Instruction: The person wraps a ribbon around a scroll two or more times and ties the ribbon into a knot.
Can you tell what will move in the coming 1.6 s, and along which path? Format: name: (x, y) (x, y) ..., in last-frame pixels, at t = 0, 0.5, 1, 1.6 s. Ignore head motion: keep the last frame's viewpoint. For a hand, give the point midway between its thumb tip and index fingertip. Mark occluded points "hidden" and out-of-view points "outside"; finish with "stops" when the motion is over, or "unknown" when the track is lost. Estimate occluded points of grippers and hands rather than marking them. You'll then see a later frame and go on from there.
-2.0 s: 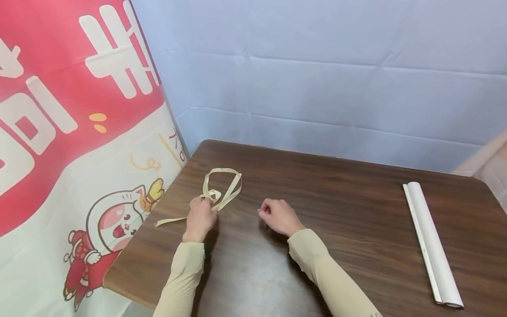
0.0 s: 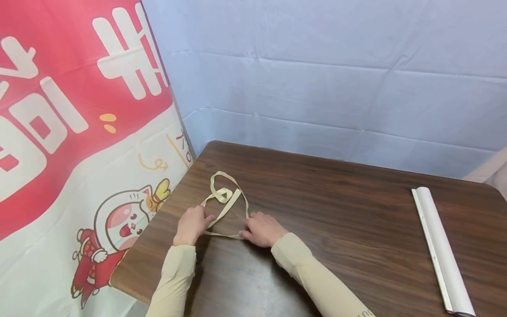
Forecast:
cream satin ribbon: (221, 190) (222, 178) (242, 191) (265, 202)
left hand: (218, 220) (192, 217) (179, 215) (171, 210)
right hand: (252, 233) (283, 230) (321, 228) (357, 231)

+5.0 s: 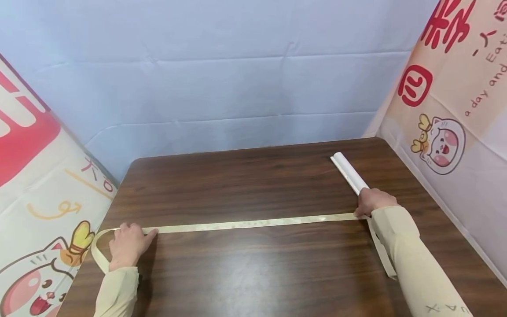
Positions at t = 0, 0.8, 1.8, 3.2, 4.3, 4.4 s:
cream satin ribbon: (255, 224) (270, 215) (275, 213) (275, 206) (272, 207) (270, 206)
white rolled scroll: (355, 180) (355, 180) (355, 180) (355, 180) (378, 181) (377, 181)
left hand: (152, 232) (155, 229) (154, 230) (161, 218) (216, 232) (219, 232)
right hand: (367, 214) (383, 206) (396, 204) (394, 204) (384, 186) (383, 186)

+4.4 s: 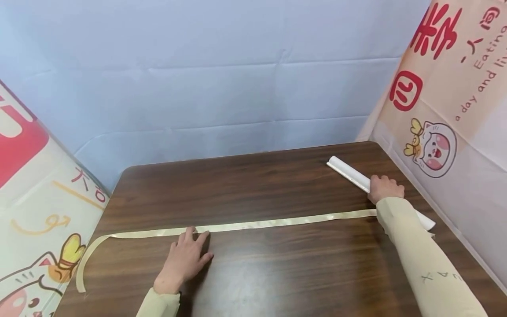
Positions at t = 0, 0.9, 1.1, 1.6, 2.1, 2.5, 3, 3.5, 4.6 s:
cream satin ribbon: (271, 223) (248, 227) stops
white rolled scroll: (375, 189) (365, 172) (357, 163) (333, 150) (304, 158) (287, 176) (271, 201) (263, 223) (259, 232)
right hand: (379, 190) (370, 173) (364, 165) (343, 149) (313, 158) (294, 173) (276, 195) (269, 217) (264, 222)

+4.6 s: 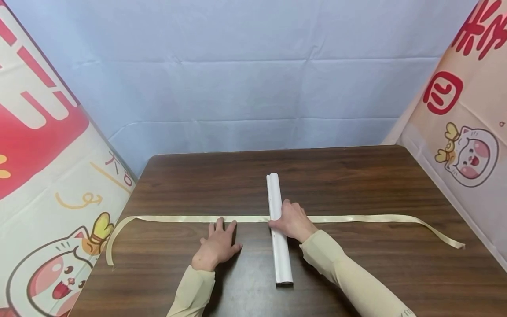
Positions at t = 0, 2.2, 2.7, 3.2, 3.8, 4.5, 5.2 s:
right hand: (283, 219) (284, 207) (330, 212) (394, 210) (408, 216) unknown

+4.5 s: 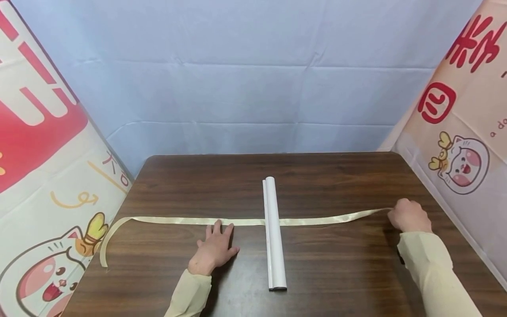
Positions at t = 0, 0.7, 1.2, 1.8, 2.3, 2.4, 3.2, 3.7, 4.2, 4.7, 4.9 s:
cream satin ribbon: (261, 222) (261, 222) (261, 222) (260, 221) (258, 221) (256, 221) (239, 220) (251, 204) (253, 209) stops
left hand: (242, 236) (241, 236) (239, 226) (250, 213) (252, 203) (251, 203) (233, 196) (208, 189) (183, 184) (163, 186) (160, 190)

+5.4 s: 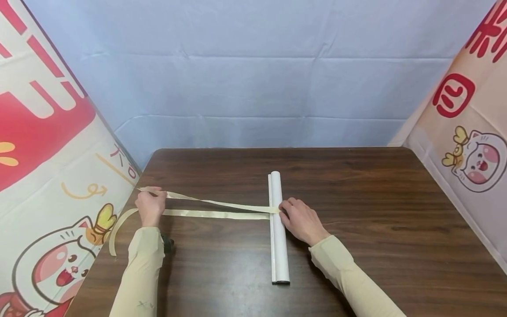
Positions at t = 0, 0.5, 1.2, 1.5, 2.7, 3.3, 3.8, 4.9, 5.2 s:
left hand: (168, 191) (164, 189) (166, 189) (158, 189) (177, 206) (190, 212) (189, 215) (184, 225) (185, 229)

